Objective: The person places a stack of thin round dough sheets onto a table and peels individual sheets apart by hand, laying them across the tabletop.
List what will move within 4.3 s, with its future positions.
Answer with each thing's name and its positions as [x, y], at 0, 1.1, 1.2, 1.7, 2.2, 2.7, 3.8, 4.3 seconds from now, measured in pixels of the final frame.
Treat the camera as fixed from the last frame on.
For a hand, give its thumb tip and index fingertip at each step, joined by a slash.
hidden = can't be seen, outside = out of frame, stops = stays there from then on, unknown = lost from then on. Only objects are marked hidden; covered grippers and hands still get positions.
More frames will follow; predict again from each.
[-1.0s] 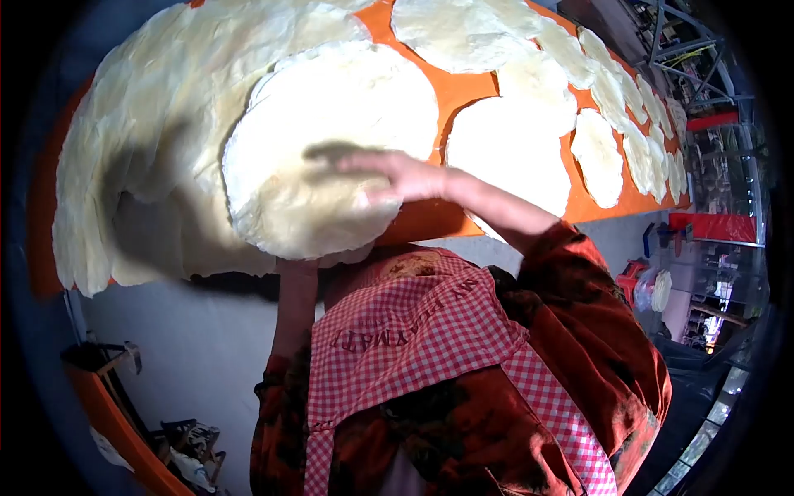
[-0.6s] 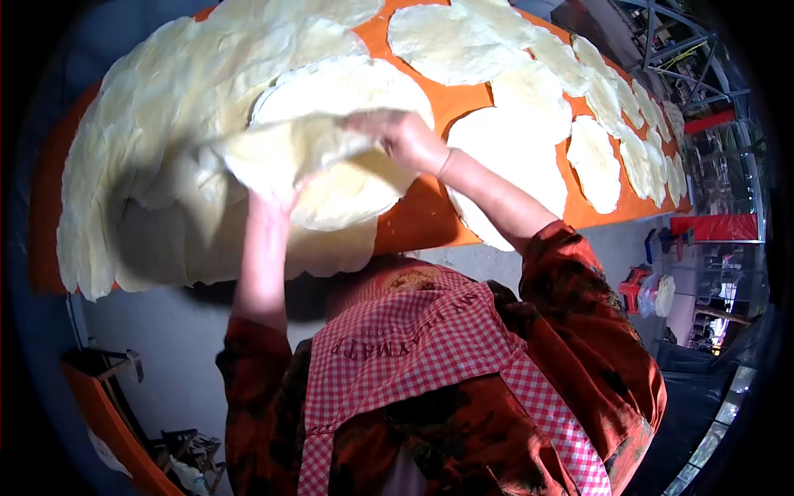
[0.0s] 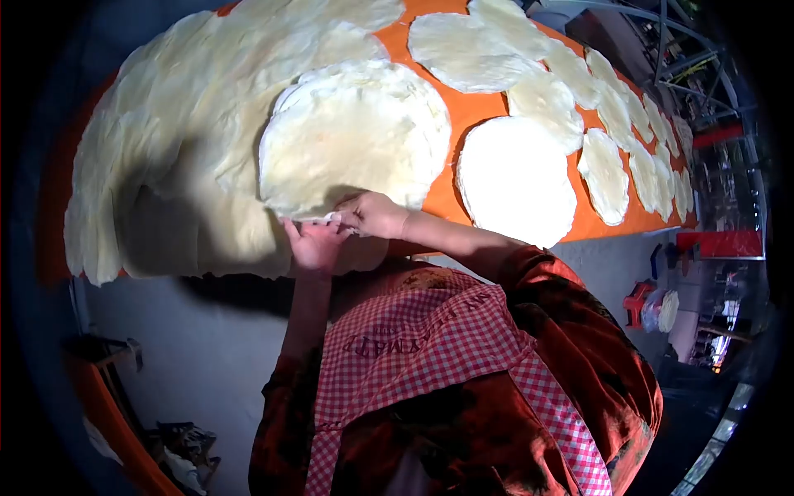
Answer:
stack of round dough sheets: [347, 149] [341, 160] [345, 162] [344, 196] [355, 154] [360, 172] [381, 152] [385, 151]
thin round dough sheet: [345, 146] [415, 28] [423, 13] [356, 123] [358, 139] hidden hidden hidden
thin round dough sheet: hidden hidden hidden hidden hidden [381, 89] [397, 158] [400, 156]
left hand: [285, 214]/[319, 192] [304, 218]/[309, 211] [305, 219]/[310, 211] [297, 220]/[304, 212] [325, 224]/[333, 216] [309, 201]/[314, 192] [336, 188]/[317, 188] [343, 201]/[336, 200]
right hand: [340, 220]/[339, 224] outside outside [355, 175]/[349, 172] [338, 231]/[337, 212] [419, 42]/[420, 40] [458, 165]/[457, 160] [458, 166]/[458, 162]

